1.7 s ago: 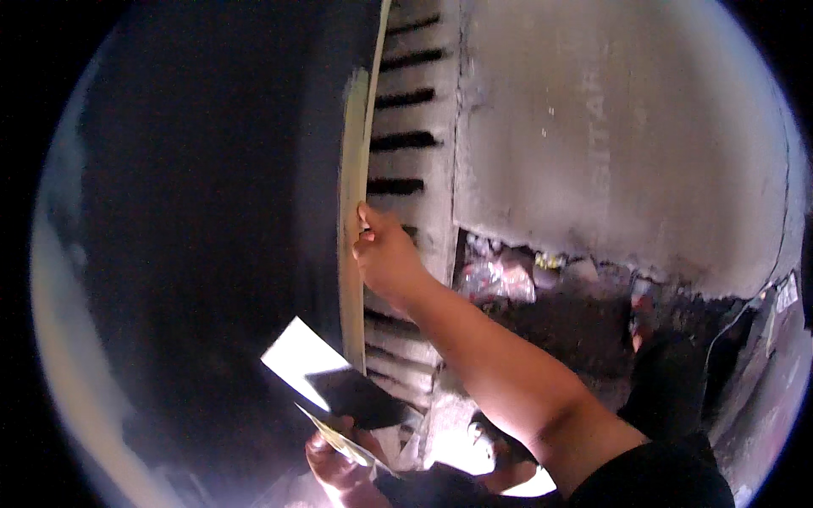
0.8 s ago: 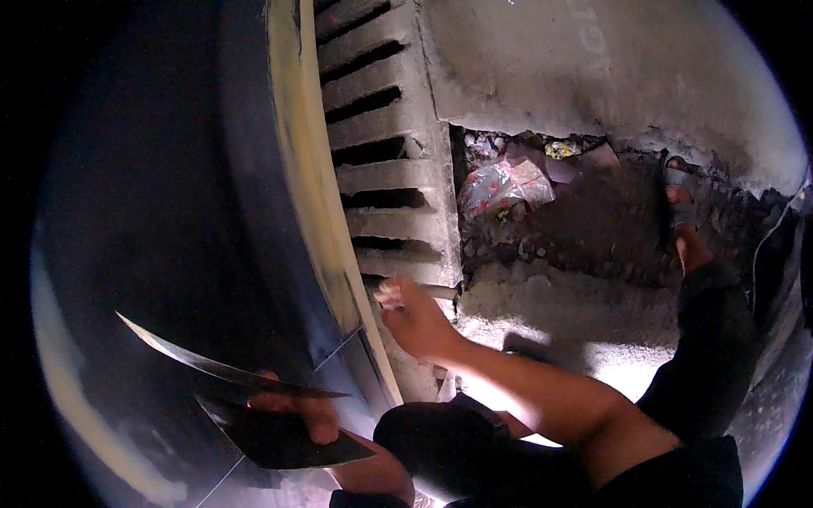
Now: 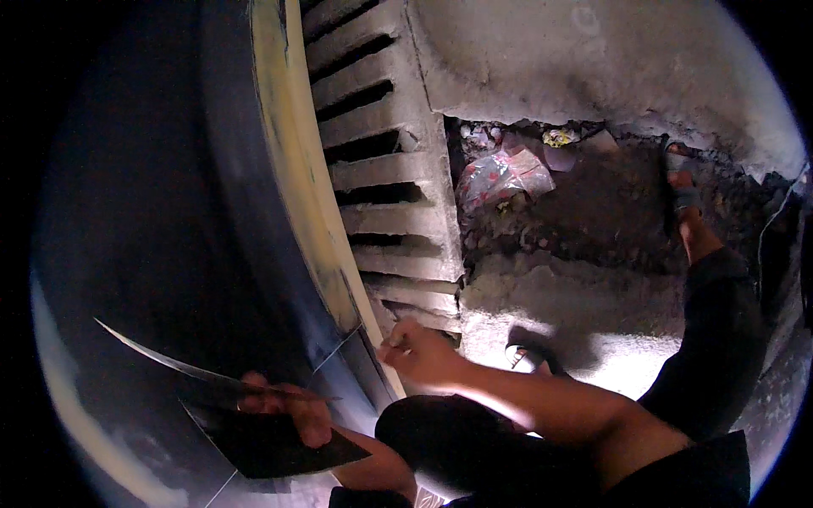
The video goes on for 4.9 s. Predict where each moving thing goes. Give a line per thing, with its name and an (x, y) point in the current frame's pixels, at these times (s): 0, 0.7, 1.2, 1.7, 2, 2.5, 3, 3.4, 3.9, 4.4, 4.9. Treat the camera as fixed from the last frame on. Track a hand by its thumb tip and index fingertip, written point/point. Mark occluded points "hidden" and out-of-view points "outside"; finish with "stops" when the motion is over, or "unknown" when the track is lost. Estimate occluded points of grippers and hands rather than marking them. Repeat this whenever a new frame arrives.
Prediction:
flat metal putty spreader: (203, 375) (254, 370) hidden hidden hidden hidden hidden hidden outside outside outside
metal plate with yellow body filler: (269, 446) (285, 483) hidden hidden hidden hidden hidden hidden hidden hidden hidden
black car door with yellow filler stripe: (152, 216) (152, 216) (152, 216) (152, 216) (152, 216) (152, 216) (152, 216) (97, 148) (88, 127) (87, 101) (102, 174)
left hand: (236, 397)/(247, 398) (281, 495)/(254, 430) unknown
right hand: (384, 355)/(393, 343) (462, 144)/(417, 133) unknown

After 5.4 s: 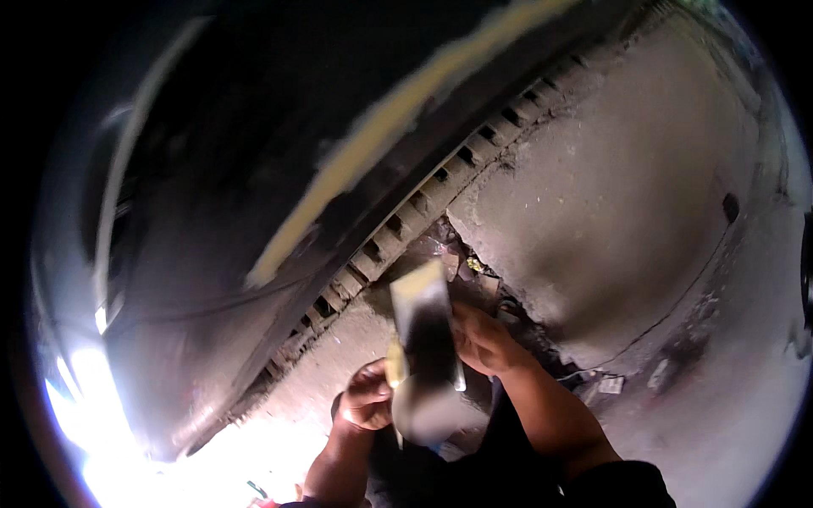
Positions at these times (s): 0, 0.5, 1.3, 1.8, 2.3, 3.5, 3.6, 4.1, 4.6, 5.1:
flat metal putty spreader: (427, 325) (530, 287) (497, 309) (484, 317) (518, 286) (392, 257) (384, 257) (370, 263) (363, 269) (360, 278)
metal plate with yellow body filler: (396, 378) (443, 253) (473, 285) (454, 296) (461, 272) (350, 317) (344, 315) (329, 310) stops
left hand: (384, 388)/(404, 353) (437, 269)/(440, 250) (454, 296)/(468, 277) (449, 296)/(462, 284) (446, 285)/(453, 263) (338, 322)/(351, 302) (334, 316)/(344, 300) (319, 317)/(325, 295) (312, 308)/(325, 298) (318, 311)/(329, 301)
right hand: (464, 323)/(432, 316) (536, 294)/(525, 276) (493, 310)/(505, 301) (498, 344)/(487, 329) (507, 308)/(514, 290) (390, 272)/(386, 261) (383, 273)/(378, 261) (369, 279)/(365, 268) (362, 283)/(359, 273) (356, 291)/(353, 281)

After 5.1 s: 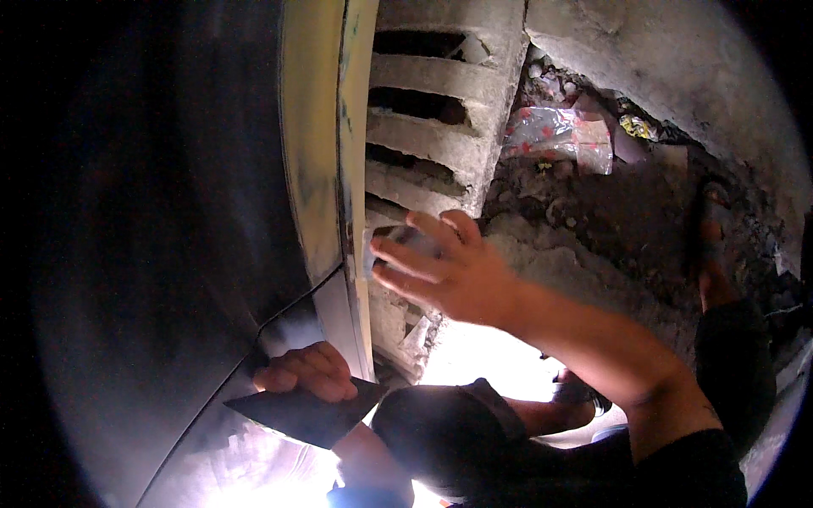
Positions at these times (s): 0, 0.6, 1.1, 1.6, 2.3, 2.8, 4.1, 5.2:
flat metal putty spreader: (401, 253) (392, 285) (389, 295) (390, 302) (404, 273) (391, 263) (403, 216) (408, 191)
left hand: (279, 415)/(292, 383) (282, 418)/(281, 380) (292, 421)/(285, 383) (272, 418)/(291, 389) (287, 422)/(288, 387) (287, 411)/(313, 408) (300, 418)/(293, 377) (295, 415)/(289, 376)
right hand: (407, 283)/(382, 271) (402, 307)/(380, 299) (401, 318)/(379, 308) (396, 323)/(377, 318) (407, 302)/(386, 289) (405, 289)/(378, 278) (422, 250)/(390, 239) (424, 225)/(387, 213)

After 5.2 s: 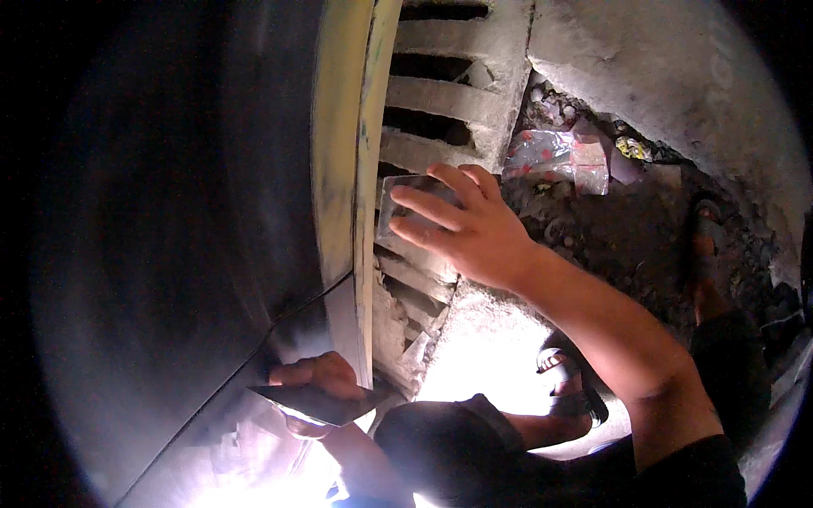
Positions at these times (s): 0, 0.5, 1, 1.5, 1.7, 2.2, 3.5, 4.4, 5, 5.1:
flat metal putty spreader: (415, 208) (399, 199) (405, 170) (403, 169) (407, 166) (409, 131) hidden (431, 101) (429, 71) (425, 54)
metal plate with yellow body filler: (318, 404) (318, 401) (319, 397) (318, 395) (318, 393) (316, 392) (317, 385) stops
left hand: (301, 415)/(296, 377) (311, 407)/(300, 374) (296, 400)/(306, 391) (294, 390)/(312, 384) (288, 390)/(309, 374) (295, 399)/(309, 381) (272, 391)/(265, 355) (273, 390)/(303, 372) (287, 396)/(287, 353) (286, 397)/(286, 350)
right hand: (429, 241)/(396, 228) (420, 231)/(386, 220) (420, 208)/(384, 195) (417, 210)/(388, 195) (421, 207)/(391, 191) (433, 166)/(387, 153) unknown

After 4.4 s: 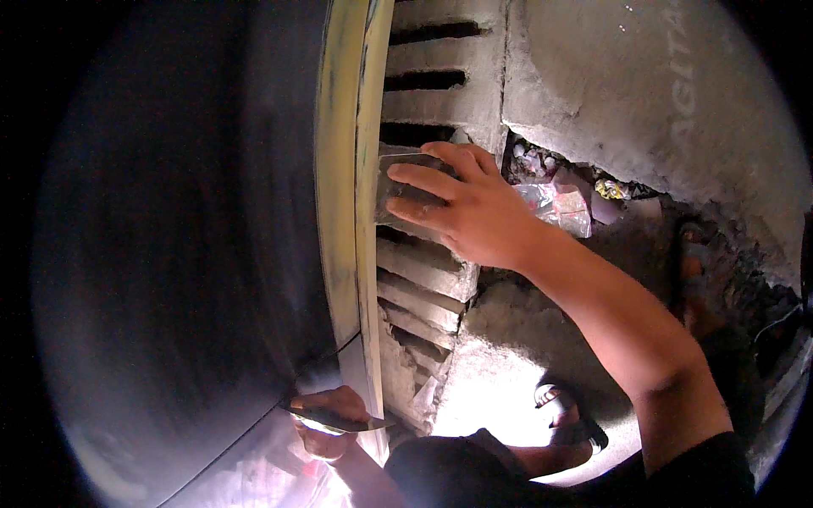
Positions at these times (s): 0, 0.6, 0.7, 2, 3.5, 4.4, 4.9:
flat metal putty spreader: (414, 188) (411, 162) (406, 148) (423, 93) (426, 11) outside outside
metal plate with yellow body filler: (335, 420) (335, 419) (334, 417) (332, 404) (334, 389) stops
left hand: (296, 426)/(322, 411) (309, 430)/(309, 396) (308, 431)/(308, 394) (340, 410)/(318, 382) (336, 401)/(322, 372) (328, 394)/(321, 376) (334, 394)/(318, 374)
right hand: (434, 219)/(396, 207) (440, 195)/(396, 180) (438, 184)/(390, 168) (457, 130)/(403, 106) (466, 48)/(410, 22) (469, 11)/outside outside

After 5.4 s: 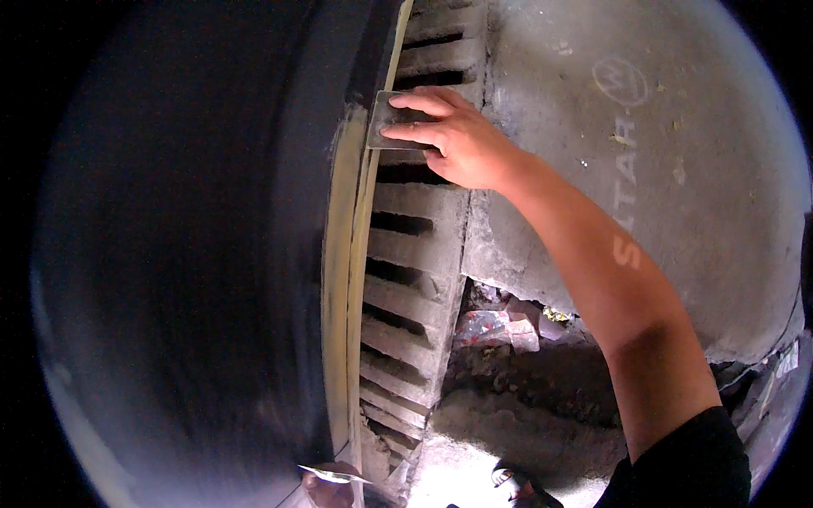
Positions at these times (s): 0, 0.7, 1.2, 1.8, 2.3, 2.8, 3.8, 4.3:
flat metal putty spreader: (400, 121) (402, 90) (439, 158) (445, 327) (407, 95) (391, 188) (379, 318) (379, 365)
metal plate with yellow body filler: (333, 474) (333, 480) (338, 466) (343, 389) (356, 462) (339, 462) (320, 486) (307, 493)
left hand: (329, 483)/(319, 468) (317, 483)/(308, 477) (325, 469)/(320, 459) (347, 421)/(308, 384) (352, 473)/(329, 453) (318, 472)/(320, 450) (327, 499)/(297, 480) (314, 503)/(287, 490)
right hand: (434, 149)/(389, 135) (434, 121)/(389, 102) (466, 201)/(431, 154) (482, 362)/(448, 351) (419, 132)/(392, 95) (408, 230)/(372, 192) (391, 355)/(361, 329) (389, 396)/(361, 375)

